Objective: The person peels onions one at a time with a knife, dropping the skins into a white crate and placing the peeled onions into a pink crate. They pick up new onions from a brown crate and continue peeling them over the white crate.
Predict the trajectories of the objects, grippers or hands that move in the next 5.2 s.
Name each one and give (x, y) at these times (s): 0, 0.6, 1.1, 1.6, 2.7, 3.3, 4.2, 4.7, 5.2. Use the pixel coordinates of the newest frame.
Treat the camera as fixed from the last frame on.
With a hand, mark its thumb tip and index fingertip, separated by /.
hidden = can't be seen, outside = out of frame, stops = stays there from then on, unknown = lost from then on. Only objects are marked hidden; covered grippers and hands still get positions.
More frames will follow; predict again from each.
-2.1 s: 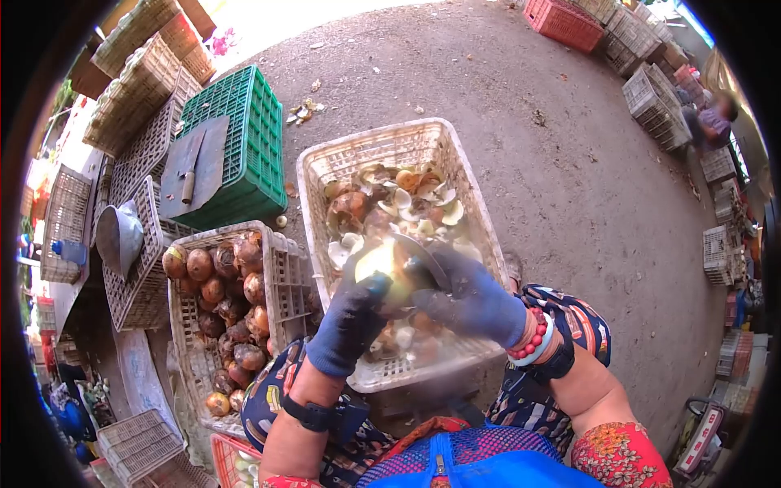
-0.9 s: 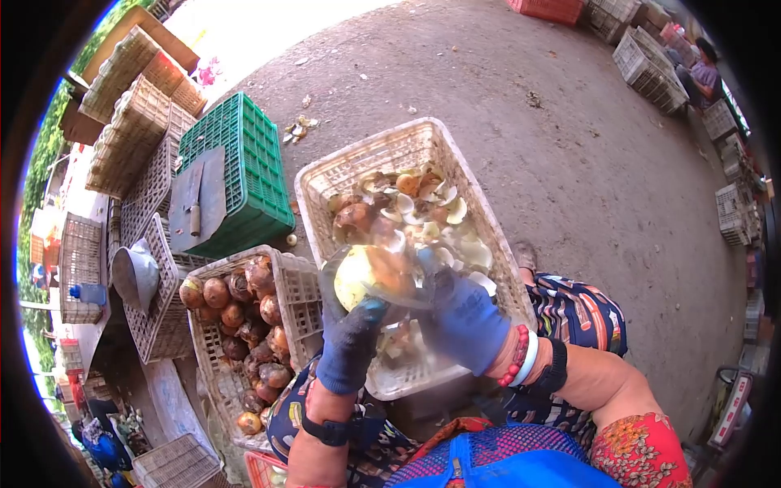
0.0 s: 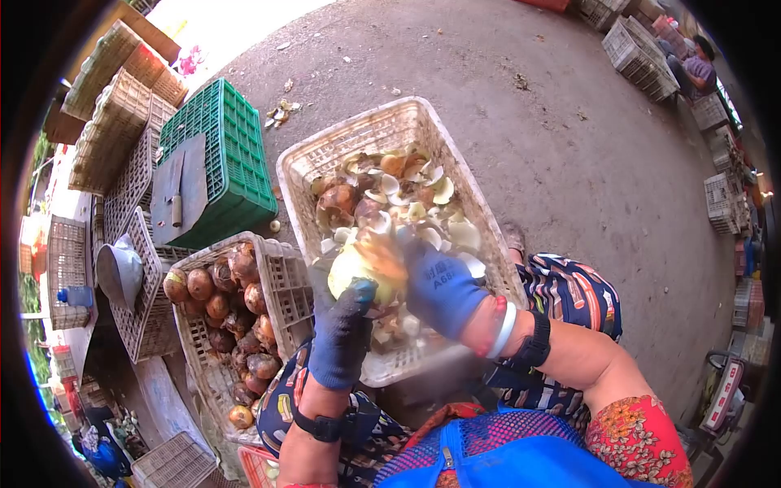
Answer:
curved knife: (387, 262) (386, 251) (413, 225) (447, 194) (393, 226) (399, 280) (442, 206) (396, 232) (407, 225)
large onion: (366, 274) (371, 285) (361, 279) (381, 290) (374, 285) (376, 280) (333, 282) (402, 291) (379, 264)
left hand: (361, 286)/(354, 249) (347, 295)/(353, 245) (329, 300)/(339, 264) (370, 315)/(341, 287) (315, 256)/(339, 243) (336, 260)/(369, 250) (294, 287)/(339, 246) (328, 266)/(402, 259) (385, 305)/(367, 243)
right hand: (405, 273)/(402, 234) (404, 291)/(387, 261) (399, 283)/(387, 265) (407, 223)/(400, 233) (400, 285)/(377, 221) (411, 295)/(389, 251) (434, 233)/(433, 206) (432, 327)/(379, 238) (399, 310)/(396, 219)

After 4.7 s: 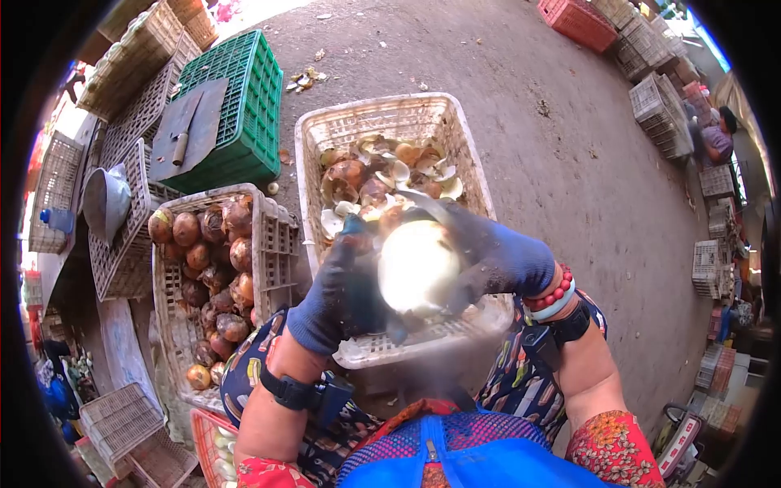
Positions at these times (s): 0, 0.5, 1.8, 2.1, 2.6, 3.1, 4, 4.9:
curved knife: (427, 205) (436, 203) (448, 174) (433, 188) (450, 198) (457, 195) hidden (429, 182)
large onion: (417, 266) (399, 235) (412, 216) (403, 229) (410, 242) (416, 241) (467, 202) (327, 217)
left hand: (348, 224)/(418, 237) (400, 275)/(388, 213) (402, 265)/(415, 225) (395, 264)/(396, 207) (392, 278)/(397, 215) (385, 258)/(396, 224) (342, 229)/(315, 201) (316, 233)/(340, 204)
right hand: (444, 306)/(405, 209) (410, 285)/(425, 195) (421, 250)/(422, 191) (411, 270)/(418, 194) (413, 282)/(421, 211) (438, 248)/(426, 212) (527, 194)/(442, 189) (430, 217)/(417, 210)

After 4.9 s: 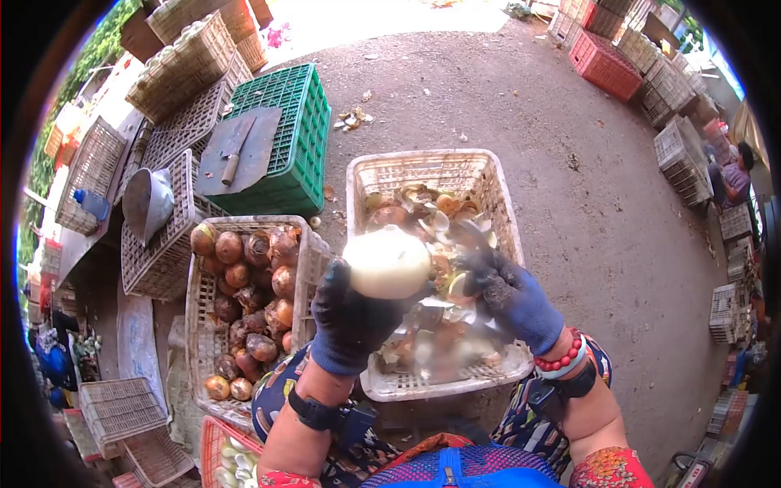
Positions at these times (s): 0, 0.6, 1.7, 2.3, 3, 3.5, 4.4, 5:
curved knife: (476, 242) (480, 276) (462, 286) (433, 304) hidden hidden hidden hidden
large onion: (387, 264) (434, 278) (415, 280) (405, 289) (410, 292) (424, 297) (404, 289) (399, 278)
left hand: (380, 277)/(396, 252) (449, 311)/(417, 241) (364, 275)/(412, 256) (349, 284)/(416, 271) (403, 307)/(406, 272) (410, 313)/(422, 266) (366, 286)/(411, 266) (355, 270)/(402, 258)
right hand: (475, 272)/(463, 265) (464, 308)/(482, 286) (469, 324)/(467, 310) (455, 319)/(466, 265) (462, 298)/(477, 253) (473, 297)/(479, 252) (455, 305)/(464, 246) (449, 292)/(454, 282)

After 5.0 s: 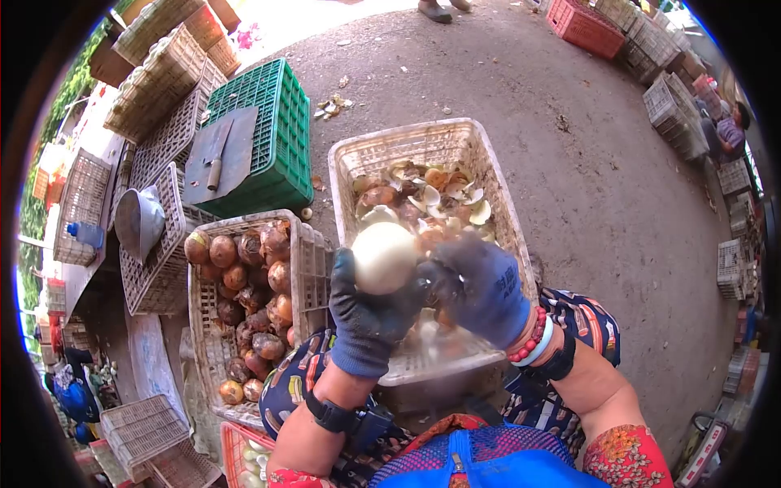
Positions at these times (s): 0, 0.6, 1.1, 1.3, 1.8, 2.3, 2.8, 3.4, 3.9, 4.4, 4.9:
curved knife: hidden hidden hidden (605, 256) (599, 270) (615, 273) (622, 271) (588, 224) (586, 235) (584, 228) (591, 222)
large onion: (384, 257) (388, 254) (327, 280) (251, 403) hidden hidden hidden (314, 465) outside (317, 483) (317, 483)
pink plastic crate: (248, 459) (248, 459) (248, 459) (248, 459) (248, 459) (248, 459) (248, 459) (248, 459) (248, 459) (248, 459) outside
left hand: (338, 255)/(387, 237) (354, 254)/(393, 243) (258, 314)/(343, 273) outside/(223, 428) (258, 481)/(277, 449) (267, 471)/(289, 444) (274, 471)/(293, 447) outside/(300, 482) outside outside outside
right hand: (438, 267)/(441, 255) (389, 343)/(397, 330) (523, 266)/(513, 240) (587, 293)/(573, 281) (580, 301)/(567, 282) (589, 303)/(582, 281) (599, 295)/(587, 279) (564, 251)/(556, 233) (559, 260)/(552, 256) (556, 259)/(549, 237) (563, 258)/(558, 228)

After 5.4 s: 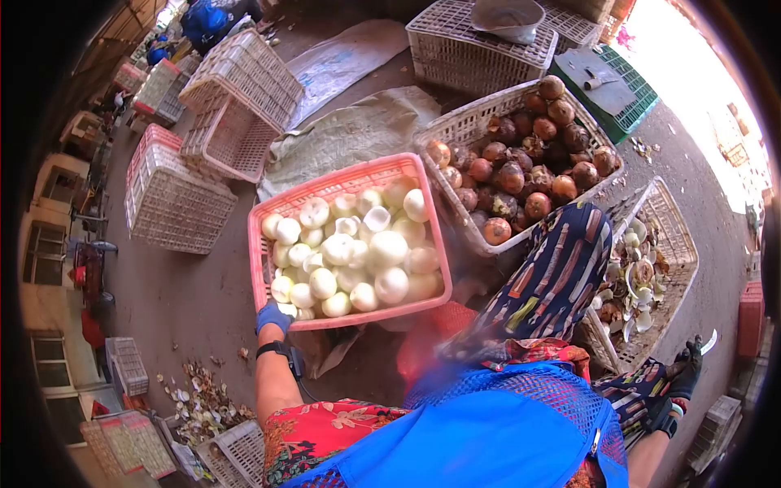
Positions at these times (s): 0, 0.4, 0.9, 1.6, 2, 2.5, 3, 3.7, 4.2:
curved knife: (708, 345) (702, 335) (709, 337) hidden hidden (723, 318) (721, 330) (718, 321) (713, 298)
pink plastic crate: (349, 244) (352, 241) (352, 245) (415, 212) stops
small white onion piece: (287, 311) (289, 310) (426, 309) (708, 268) hidden hidden hidden hidden hidden
left hand: (292, 313)/(281, 304) (291, 315)/(279, 306) (299, 311)/(301, 297) (683, 317)/(703, 301) (662, 306)/(665, 303) (654, 286)/(649, 268) (628, 306)/(630, 302) (613, 312)/(618, 287) (688, 245)/(676, 234)
right hand: (693, 341)/(696, 335) (691, 337)/(688, 335) (704, 343)/(699, 335) (669, 327)/(694, 303) (664, 323)/(677, 299) (712, 320)/(710, 317) (711, 332)/(708, 328) (709, 326)/(705, 323) (703, 305)/(697, 304)

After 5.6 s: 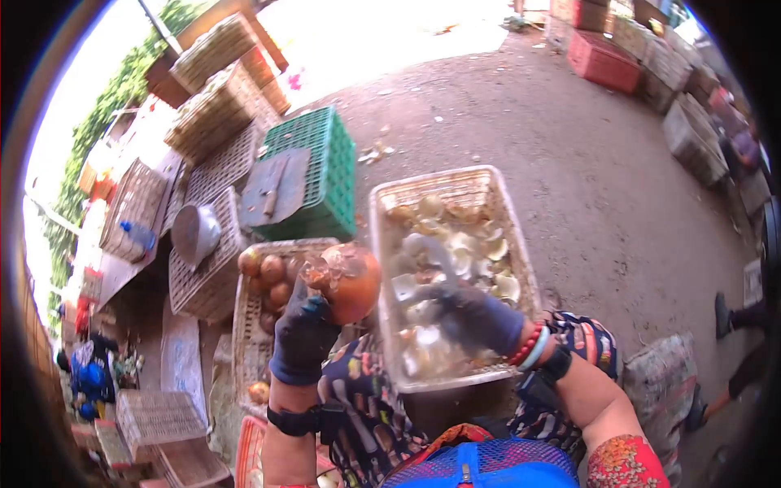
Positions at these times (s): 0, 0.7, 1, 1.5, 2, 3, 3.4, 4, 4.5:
curved knife: (433, 254) (488, 243) (509, 239) (512, 230) (501, 231) (526, 219) (538, 213) (497, 241) hidden
brown onion: (343, 282) (405, 265) (436, 256) (478, 244) (470, 252) (471, 248) (482, 235) (480, 248) (442, 256)
left hand: (330, 312)/(332, 271) (479, 246)/(494, 248) (479, 249)/(495, 252) (480, 251)/(469, 235) (460, 273)/(459, 258) (439, 259)/(440, 242) (465, 264)/(455, 238) (496, 295)/(473, 222) (418, 239)/(446, 234)
right hand: (443, 296)/(426, 292) (493, 263)/(503, 242) (492, 269)/(493, 246) (483, 270)/(477, 259) (481, 251)/(468, 243) (515, 236)/(484, 235) (537, 230)/(506, 227) (479, 249)/(468, 242) (497, 255)/(502, 241)

